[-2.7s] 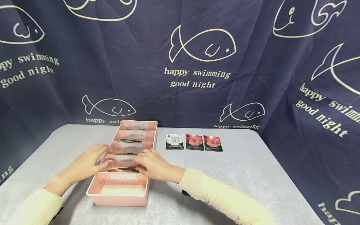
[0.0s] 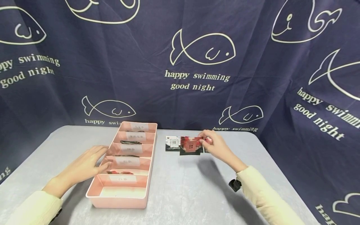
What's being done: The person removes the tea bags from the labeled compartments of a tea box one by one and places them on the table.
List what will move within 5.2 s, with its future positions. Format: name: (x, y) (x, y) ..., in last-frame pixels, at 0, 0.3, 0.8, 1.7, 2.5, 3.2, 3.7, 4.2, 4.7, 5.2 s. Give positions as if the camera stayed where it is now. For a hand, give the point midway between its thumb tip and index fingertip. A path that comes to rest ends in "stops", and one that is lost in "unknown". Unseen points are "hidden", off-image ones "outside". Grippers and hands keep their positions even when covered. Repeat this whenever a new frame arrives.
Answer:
red and black tea bag: (190, 146) (203, 147) (221, 145) (233, 146) (231, 146) stops
right hand: (203, 140) (216, 141) (234, 141) (247, 141) (242, 140) (240, 140) (228, 141) (210, 145) (188, 150) (171, 157)

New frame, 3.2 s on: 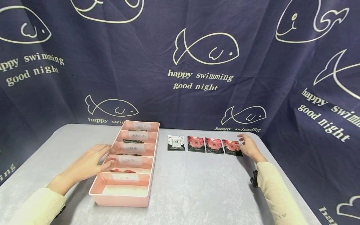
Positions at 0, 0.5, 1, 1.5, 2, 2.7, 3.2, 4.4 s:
right hand: (242, 140) (230, 141) (213, 145) (190, 150) (174, 157) (150, 165) (138, 173) (135, 173)

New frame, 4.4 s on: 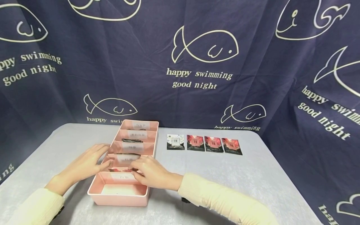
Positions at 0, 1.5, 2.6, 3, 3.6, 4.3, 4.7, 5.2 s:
red and black tea bag: (121, 170) (139, 151) (174, 155) (175, 158) stops
right hand: (133, 173) (153, 143) (184, 148) (185, 151) (187, 152) (187, 151) (179, 148) (165, 149)

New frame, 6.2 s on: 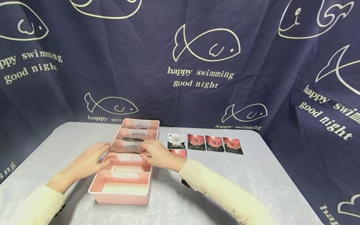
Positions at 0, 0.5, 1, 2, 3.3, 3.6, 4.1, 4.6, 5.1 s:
green and black tea bag: hidden hidden hidden (132, 153) (134, 151) (140, 147) (144, 139) (164, 138) (186, 145)
right hand: (142, 153) (140, 155) (140, 155) (143, 155) (145, 149) (148, 143) (154, 134) (173, 131) (195, 138)

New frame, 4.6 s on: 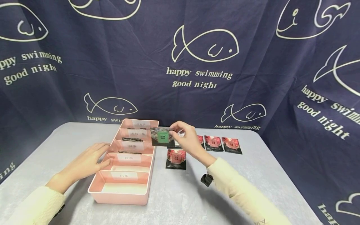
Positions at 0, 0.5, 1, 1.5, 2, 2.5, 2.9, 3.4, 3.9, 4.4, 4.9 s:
green and black tea bag: (163, 137) (184, 145) (196, 156) (198, 159) stops
right hand: (173, 131) (195, 138) (207, 148) (209, 152) (209, 152) (209, 154) (207, 150) (192, 148) (175, 151) (160, 151) (146, 152)

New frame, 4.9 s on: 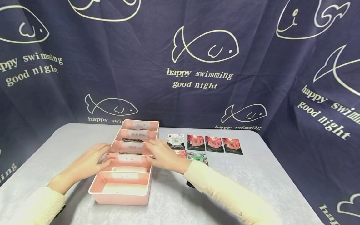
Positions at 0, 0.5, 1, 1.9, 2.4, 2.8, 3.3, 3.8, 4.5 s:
green and black tea bag: (130, 153) (130, 153) (130, 153) (133, 151) (136, 147) (139, 140) (158, 140) (184, 144) (211, 152)
right hand: (147, 153) (142, 156) (142, 156) (143, 149) (148, 141) (151, 134) (171, 133) (196, 138) (223, 146)

